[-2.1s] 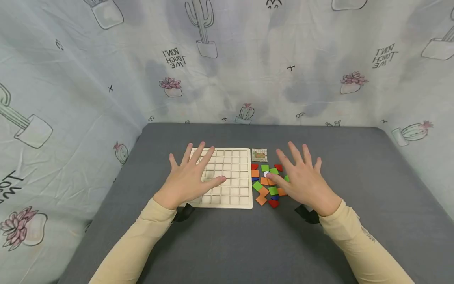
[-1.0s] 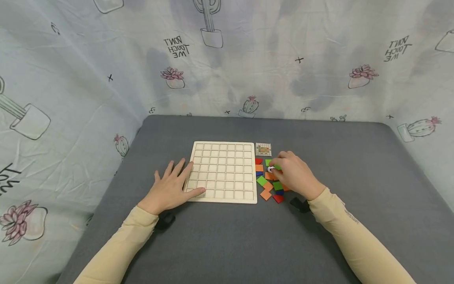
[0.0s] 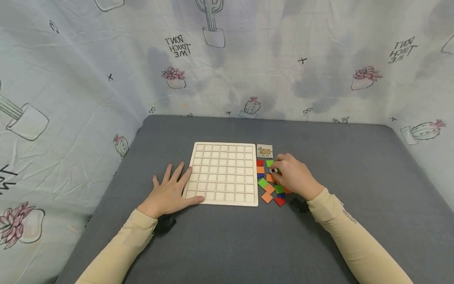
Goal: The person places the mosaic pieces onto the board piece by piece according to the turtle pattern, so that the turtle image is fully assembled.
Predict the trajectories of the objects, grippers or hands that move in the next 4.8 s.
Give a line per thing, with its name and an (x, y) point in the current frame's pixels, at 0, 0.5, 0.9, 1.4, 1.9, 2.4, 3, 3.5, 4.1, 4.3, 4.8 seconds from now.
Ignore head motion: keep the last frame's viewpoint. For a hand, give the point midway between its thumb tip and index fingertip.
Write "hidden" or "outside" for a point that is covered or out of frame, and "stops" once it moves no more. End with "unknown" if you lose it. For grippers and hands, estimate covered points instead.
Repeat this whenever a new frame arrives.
white eye mosaic tile: (274, 170) (274, 170) (274, 171) (276, 171) (275, 181) (263, 176) (240, 161) (221, 154) (205, 151) (202, 151) (198, 152)
right hand: (270, 174) (270, 175) (271, 175) (271, 176) (271, 185) (261, 179) (235, 164) (216, 156) (199, 153) (196, 153) (192, 153)

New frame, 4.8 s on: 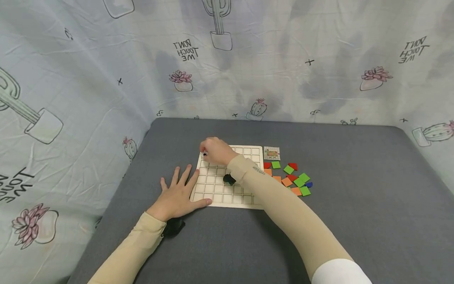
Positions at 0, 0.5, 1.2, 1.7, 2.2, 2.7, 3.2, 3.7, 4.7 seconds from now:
right hand: (199, 155) (200, 156) (200, 157) (206, 155) (220, 161) (234, 170) (257, 171) (278, 165) (293, 164)

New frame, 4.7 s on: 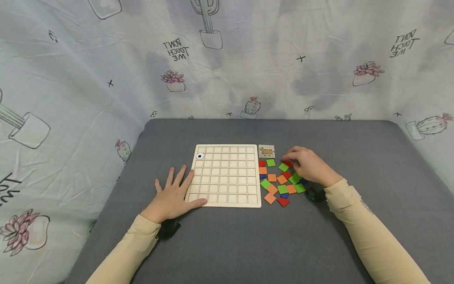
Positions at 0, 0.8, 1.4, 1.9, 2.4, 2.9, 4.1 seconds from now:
red quarter-circle mosaic tile: (288, 163) (290, 163) (290, 163) (286, 160) (264, 159) (246, 156) (216, 154)
right hand: (287, 162) (287, 167) (286, 165) (278, 164) (256, 164) (238, 161) (209, 157)

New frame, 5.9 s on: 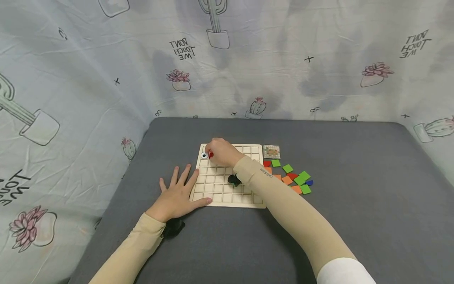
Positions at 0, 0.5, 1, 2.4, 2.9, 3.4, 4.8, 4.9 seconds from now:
right hand: (206, 156) (205, 156) (207, 161) (239, 177) (255, 175) (275, 162) (281, 170) (281, 170)

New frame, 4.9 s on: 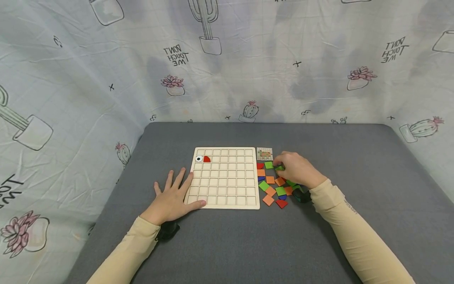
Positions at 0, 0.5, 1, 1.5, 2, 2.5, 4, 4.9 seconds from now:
green square mosaic tile: (280, 168) (280, 168) (279, 168) (280, 167) (277, 164) (266, 165) (209, 163) (196, 163)
right hand: (273, 171) (272, 171) (273, 172) (273, 171) (269, 169) (258, 168) (202, 165) (190, 167)

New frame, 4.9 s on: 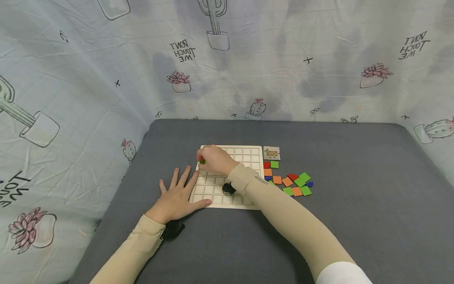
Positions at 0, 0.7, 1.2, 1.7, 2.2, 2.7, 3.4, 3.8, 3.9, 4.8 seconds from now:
right hand: (196, 165) (198, 166) (198, 166) (196, 166) (202, 166) (222, 168) (252, 165) (262, 161) (263, 161) (269, 167)

